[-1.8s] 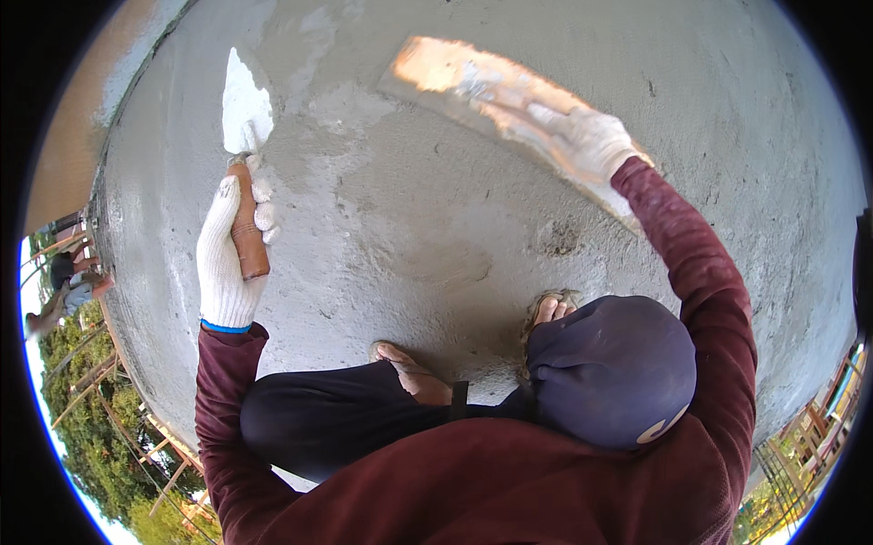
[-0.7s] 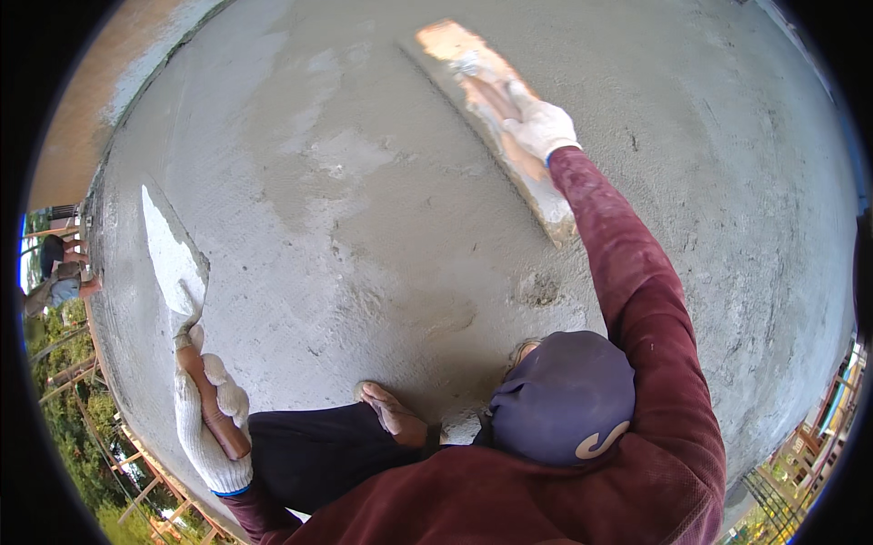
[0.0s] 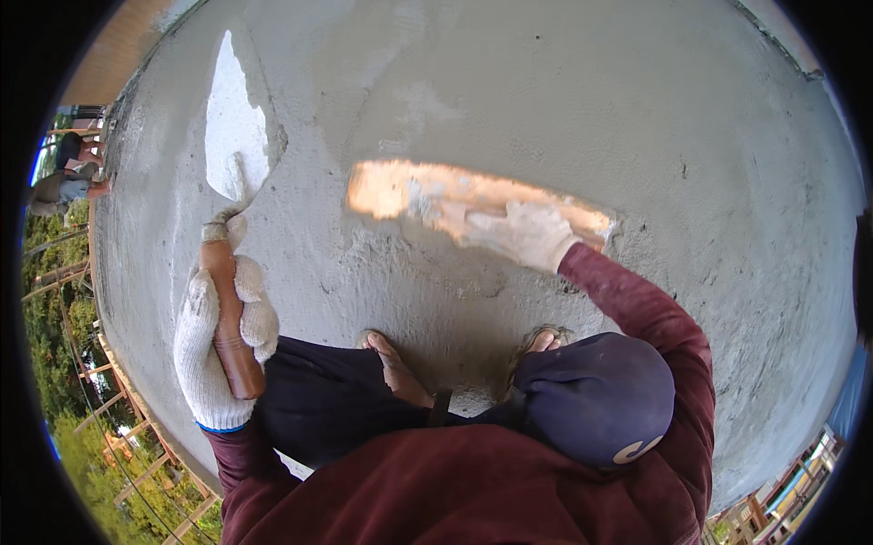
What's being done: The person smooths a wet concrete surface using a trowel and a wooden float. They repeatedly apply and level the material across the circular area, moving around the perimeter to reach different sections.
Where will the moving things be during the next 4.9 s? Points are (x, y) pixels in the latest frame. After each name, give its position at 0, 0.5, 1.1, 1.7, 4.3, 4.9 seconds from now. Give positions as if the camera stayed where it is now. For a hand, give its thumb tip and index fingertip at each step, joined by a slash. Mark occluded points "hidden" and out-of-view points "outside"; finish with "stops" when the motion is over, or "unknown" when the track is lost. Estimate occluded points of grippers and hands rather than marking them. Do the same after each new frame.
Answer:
pointed steel trowel with wooden handle: (239, 191) (259, 192) (238, 214) (225, 236) (276, 213) (260, 221)
long wooden float: (477, 207) (697, 195) (708, 198) (436, 128) (414, 164) (501, 171)
left hand: (189, 294)/(219, 246) (193, 280)/(230, 237) (199, 277)/(207, 250) (181, 303)/(203, 280) (276, 228)/(286, 221) (273, 234)/(282, 227)
right hand: (506, 234)/(473, 212) (691, 200)/(711, 175) (709, 184)/(733, 189) (446, 133)/(435, 100) (427, 176)/(415, 158) (532, 194)/(531, 159)

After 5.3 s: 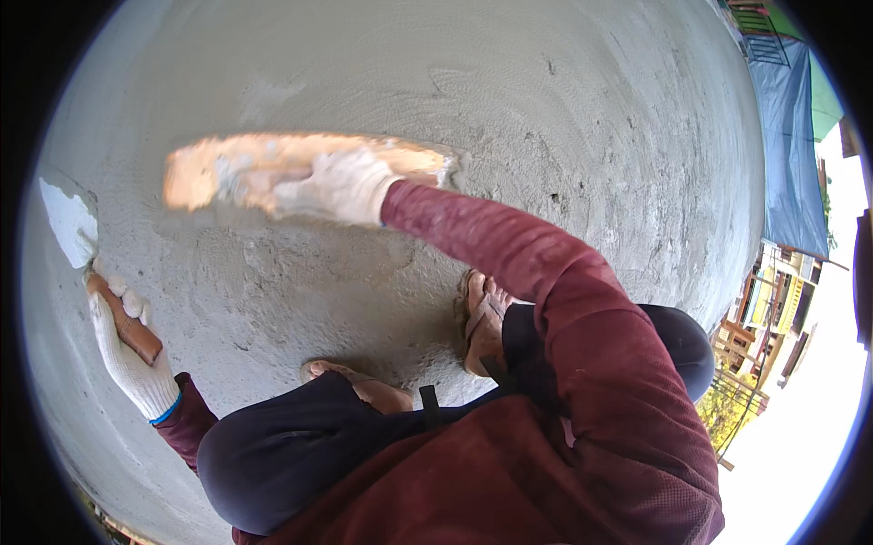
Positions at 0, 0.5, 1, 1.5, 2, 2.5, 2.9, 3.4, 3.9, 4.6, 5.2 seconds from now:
pointed steel trowel with wooden handle: (85, 256) hidden (94, 337) (105, 379) (114, 378) (109, 409) (127, 450) (249, 489) (279, 497) (270, 543) outside
long wooden float: (303, 174) (603, 113) (629, 214) (520, 54) (250, 105) (250, 139) (514, 84) (218, 273) (555, 95) (804, 280) (767, 283)
left hand: (95, 300)/(100, 265) (66, 419)/(54, 372) (109, 447)/(97, 383) (131, 459)/(120, 419) (133, 472)/(129, 418) (138, 492)/(124, 430) (152, 524)/(146, 471) outside/(293, 508) (316, 506)/(321, 498) outside outside
right hand: (306, 201)/(293, 194) (608, 116)/(619, 86) (644, 206)/(659, 210) (521, 49)/(548, 34) (248, 107)/(250, 70) (299, 142)/(301, 87) (512, 71)/(540, 57) (235, 284)/(227, 241) (597, 103)/(574, 42) (823, 340)/(832, 303) (777, 306)/(779, 280)

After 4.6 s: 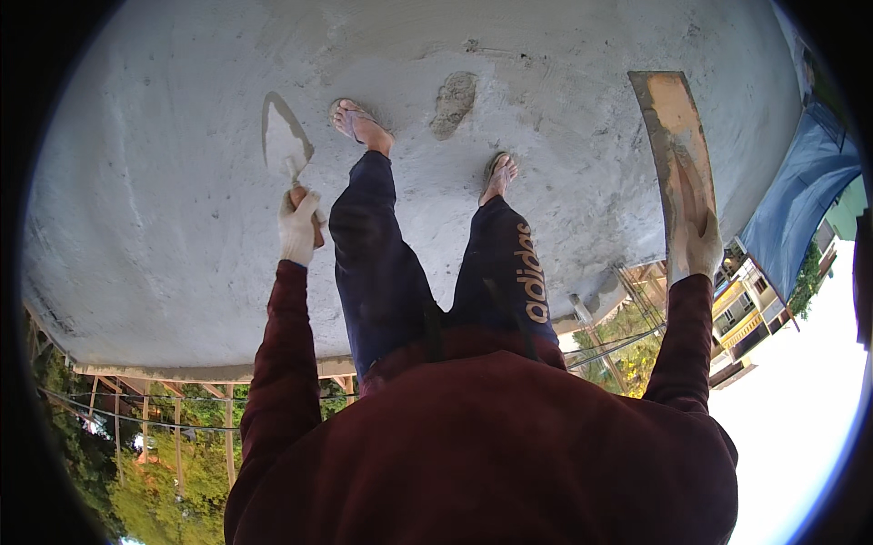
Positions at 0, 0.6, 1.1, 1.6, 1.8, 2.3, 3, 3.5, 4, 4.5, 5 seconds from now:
pointed steel trowel with wooden handle: (292, 169) (390, 366) (392, 356) (473, 335) (466, 346) (450, 350) (427, 242) (399, 236) (414, 236) (397, 236) (402, 216)
long wooden float: (682, 170) (667, 181) (666, 222) (678, 243) (675, 247) (678, 238) (560, 134) (532, 106) (390, 156) (402, 156) (450, 57)
left hand: (318, 192)/(312, 192) (402, 379)/(391, 363) (427, 374)/(408, 355) (478, 366)/(472, 345) (467, 375)/(461, 353) (449, 385)/(442, 375) (447, 269)/(438, 263) (427, 264)/(409, 251) (429, 258)/(414, 244) (406, 253)/(396, 236) (410, 237)/(401, 218)
right hand: (691, 222)/(709, 208) (672, 202)/(682, 191) (662, 241)/(673, 231) (673, 273)/(686, 260) (671, 278)/(687, 265) (673, 258)/(690, 250) (566, 138)/(578, 142) (525, 112)/(545, 105) (405, 157)/(396, 132) (416, 163)/(398, 162) (445, 65)/(441, 52)

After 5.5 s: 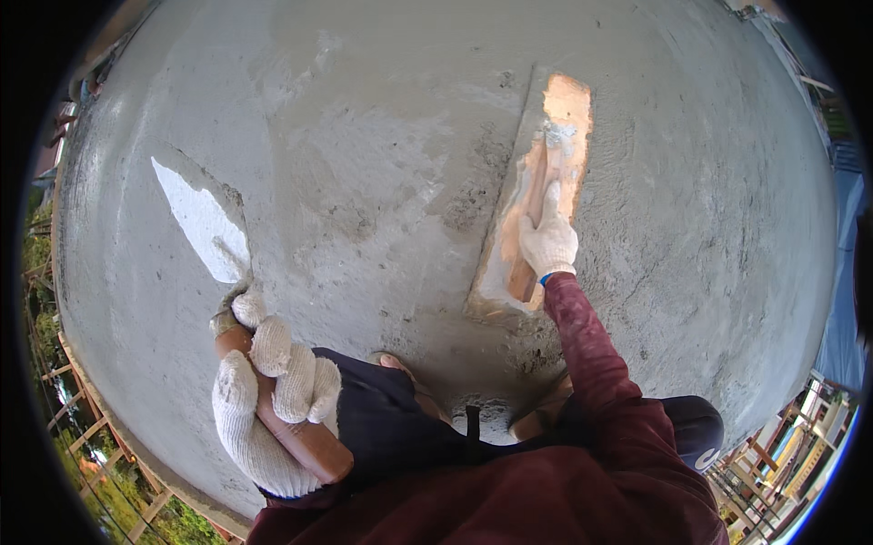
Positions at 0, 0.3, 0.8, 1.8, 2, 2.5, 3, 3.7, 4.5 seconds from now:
pointed steel trowel with wooden handle: (236, 271) (247, 275) (253, 267) (279, 263) (251, 303) (239, 315) (205, 449) (275, 294) (355, 138)
long wooden float: (539, 193) (528, 154) (461, 192) (681, 175) (710, 245) (696, 175) (693, 158) (615, 91) (713, 277)
left hand: (223, 348)/(248, 293) (224, 358)/(251, 298) (242, 362)/(267, 290) (260, 355)/(276, 301) (247, 374)/(258, 322) (232, 375)/(241, 332) (231, 516)/(229, 471) (312, 388)/(291, 331) (365, 219)/(336, 180)
right hand: (537, 213)/(568, 174) (519, 177)/(541, 134) (463, 228)/(466, 177) (687, 192)/(696, 161) (716, 260)/(737, 238) (697, 181)/(716, 171) (691, 190)/(707, 172) (625, 124)/(624, 97) (709, 289)/(729, 275)

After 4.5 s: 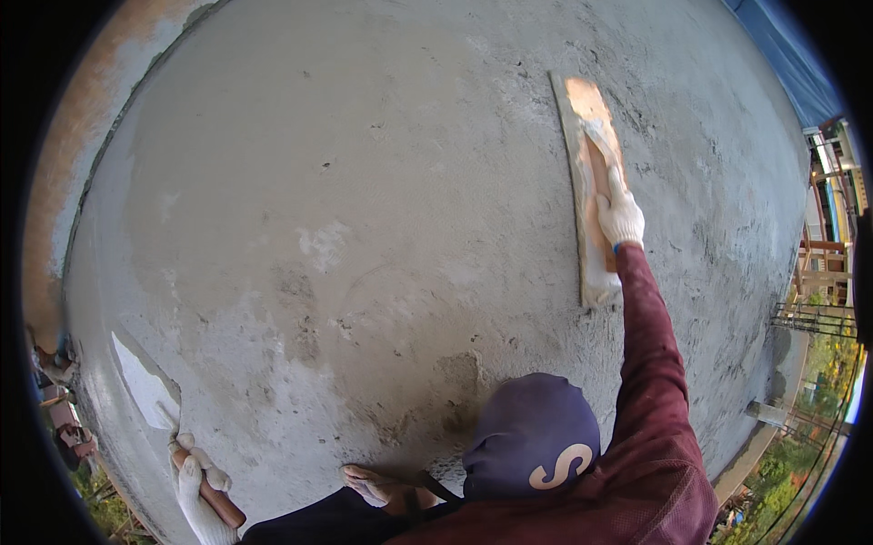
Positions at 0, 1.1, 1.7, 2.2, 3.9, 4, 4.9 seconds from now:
pointed steel trowel with wooden handle: (168, 420) (154, 429) (183, 490) (181, 504) (194, 508) (196, 508) (187, 506)
long wooden float: (595, 184) (347, 234) (357, 196) (262, 304) (234, 369) (229, 366) (292, 274)
left hand: (186, 455)/(183, 432) (178, 468)/(174, 437) (197, 513)/(203, 482) (189, 523)/(192, 493) (207, 532)/(207, 508) (209, 531)/(208, 511) (194, 534)/(190, 505)
right hand: (601, 198)/(611, 164) (370, 233)/(340, 211) (395, 205)/(367, 169) (273, 308)/(251, 288) (275, 379)/(256, 369) (252, 366)/(238, 356) (341, 290)/(314, 261)

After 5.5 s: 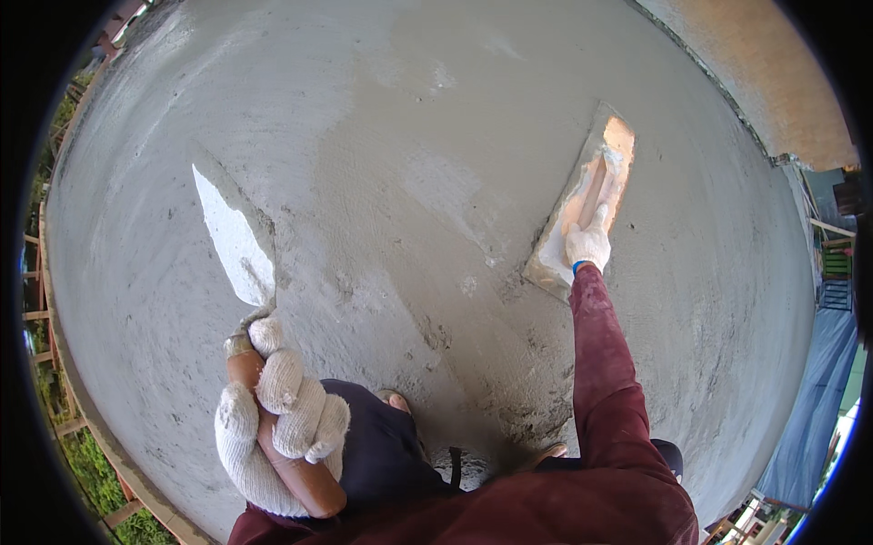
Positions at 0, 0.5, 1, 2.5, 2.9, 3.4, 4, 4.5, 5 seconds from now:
pointed steel trowel with wooden handle: (259, 296) (299, 264) (294, 278) (370, 521) (359, 444) (445, 384) (372, 310) (243, 469) (269, 479)
long wooden float: (587, 204) (539, 250) (660, 298) (594, 274) (620, 356) (591, 291) (682, 347) (624, 199) (512, 242)
left hand: (222, 365)/(260, 312) (251, 319)/(289, 283) (246, 344)/(282, 300) outside/(372, 510) (353, 526)/(356, 440) (450, 493)/(413, 380) (372, 413)/(355, 332) (297, 544)/(249, 470) outside/(264, 471)
right hand: (576, 226)/(607, 202) (542, 314)/(566, 280) (650, 314)/(683, 317) (632, 326)/(636, 289) (634, 411)/(655, 391) (600, 347)/(611, 316) (668, 394)/(691, 381) (633, 224)/(648, 198) (555, 263)/(547, 223)

